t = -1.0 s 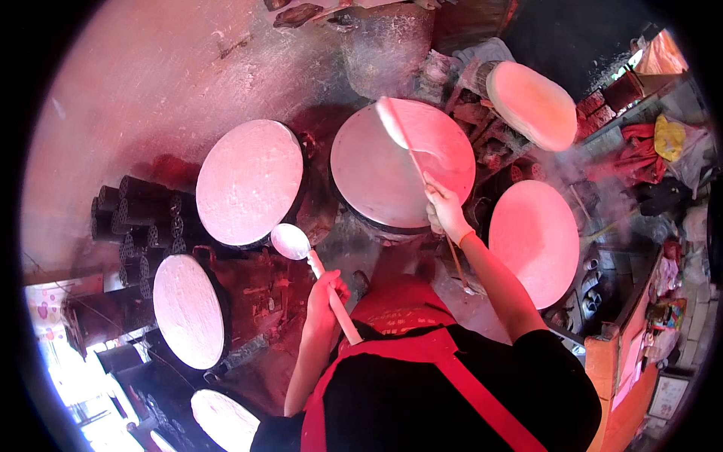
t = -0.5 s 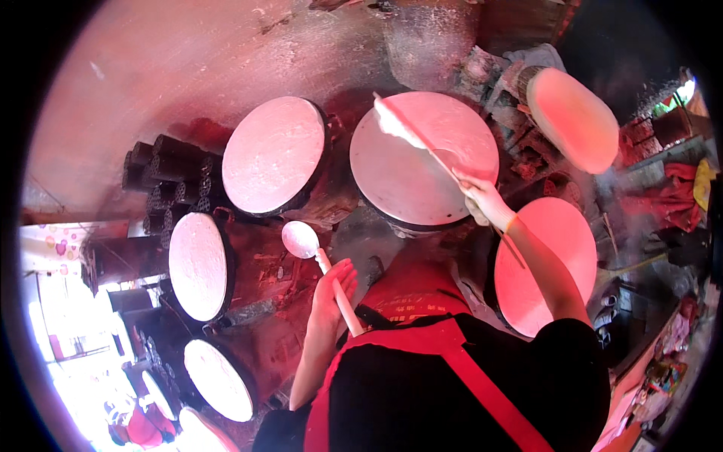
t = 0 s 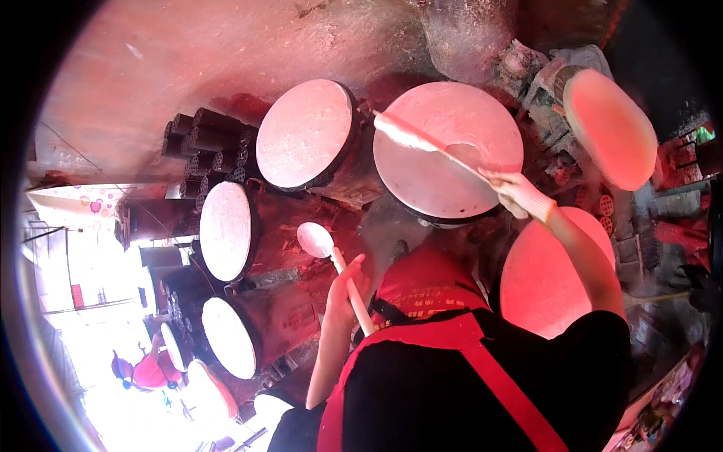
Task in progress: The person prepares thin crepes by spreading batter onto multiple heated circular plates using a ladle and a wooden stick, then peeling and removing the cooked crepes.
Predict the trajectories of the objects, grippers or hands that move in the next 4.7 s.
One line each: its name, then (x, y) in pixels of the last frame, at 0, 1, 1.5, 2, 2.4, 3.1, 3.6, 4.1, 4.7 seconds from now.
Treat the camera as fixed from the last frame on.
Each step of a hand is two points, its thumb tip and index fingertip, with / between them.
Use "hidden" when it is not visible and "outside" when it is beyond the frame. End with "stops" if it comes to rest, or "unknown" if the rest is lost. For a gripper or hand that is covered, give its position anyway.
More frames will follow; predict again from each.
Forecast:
metal ladle with pale handle: (339, 263) (325, 255) (271, 289) (294, 276) (314, 278) (353, 287) (353, 268) (363, 267) (406, 207)
long flat wooden stick: (469, 169) (448, 242) (379, 150) (415, 238) (446, 240) (493, 203) (449, 204) (495, 213) (422, 239)
left hand: (356, 268)/(359, 258) (336, 265)/(344, 257) (282, 301)/(292, 294) (302, 289)/(311, 280) (324, 289)/(334, 281) (367, 299)/(374, 288) (360, 277)/(365, 276) (367, 276)/(369, 277) (415, 201)/(412, 203)
right hand: (495, 181)/(482, 172) (462, 295)/(467, 273) (378, 152)/(381, 145) (418, 229)/(418, 220) (447, 257)/(448, 240) (496, 194)/(493, 186) (458, 218)/(462, 202) (488, 220)/(494, 206) (433, 268)/(433, 252)

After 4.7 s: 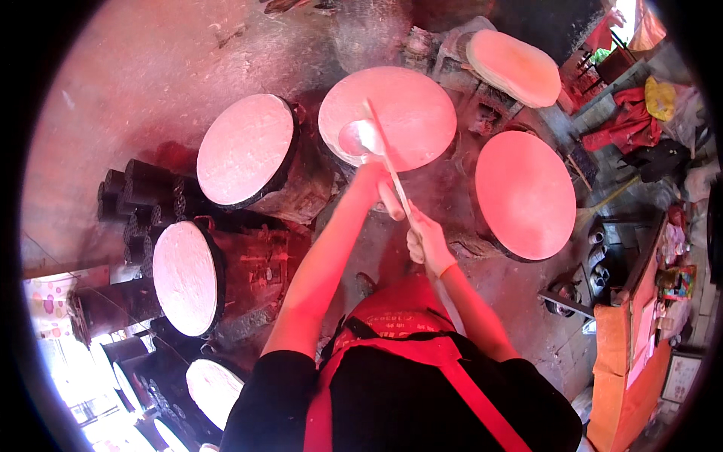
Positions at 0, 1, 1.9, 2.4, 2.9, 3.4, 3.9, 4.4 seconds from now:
metal ladle with pale handle: (376, 172) (325, 270) (258, 389) (347, 419) outside outside outside outside
long flat wooden stick: (401, 194) (452, 207) (201, 352) (274, 398) outside outside (177, 425) (192, 431)
thin round cooked crepe: (216, 393) (216, 393) (216, 393) (216, 393) (211, 445) outside outside outside
left hand: (383, 163)/(381, 165) (329, 270)/(335, 267) (259, 384)/(259, 382) (343, 417)/(344, 415) outside/(363, 449) outside outside outside
right hand: (422, 216)/(415, 204) (459, 247)/(461, 229) (215, 329)/(218, 324) (256, 378)/(252, 382) outside outside (190, 433)/(194, 431) (218, 443)/(225, 441)

